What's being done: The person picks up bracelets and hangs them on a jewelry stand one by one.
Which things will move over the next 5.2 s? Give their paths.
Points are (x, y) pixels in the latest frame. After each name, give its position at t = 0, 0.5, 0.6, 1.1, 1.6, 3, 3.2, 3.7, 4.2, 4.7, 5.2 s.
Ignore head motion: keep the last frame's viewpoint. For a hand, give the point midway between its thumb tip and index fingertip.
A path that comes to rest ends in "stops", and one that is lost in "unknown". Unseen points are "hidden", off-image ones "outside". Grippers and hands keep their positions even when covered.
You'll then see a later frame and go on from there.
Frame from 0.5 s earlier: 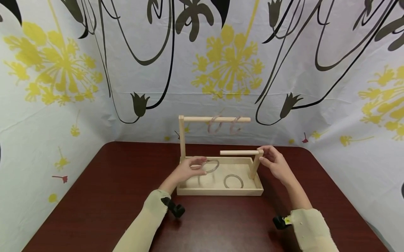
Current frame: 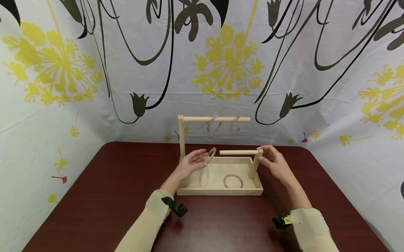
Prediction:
translucent gray bangle: (210, 156) (219, 154) (220, 153) (229, 154) (236, 155) (241, 157) stops
left hand: (209, 157) (218, 155) (220, 155) (229, 155) (235, 156) (239, 157) (238, 158) (236, 159) (234, 162) (235, 165) (234, 167)

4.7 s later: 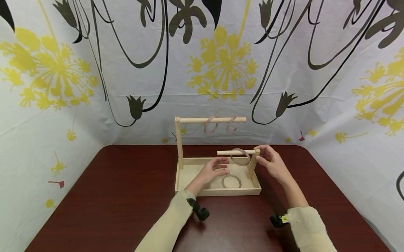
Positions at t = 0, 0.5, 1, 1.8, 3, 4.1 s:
translucent gray bangle: (232, 182) (232, 182) (232, 182) (232, 183) (216, 165) (217, 153)
left hand: (232, 165) (232, 167) (232, 174) (234, 182) (217, 164) (215, 157)

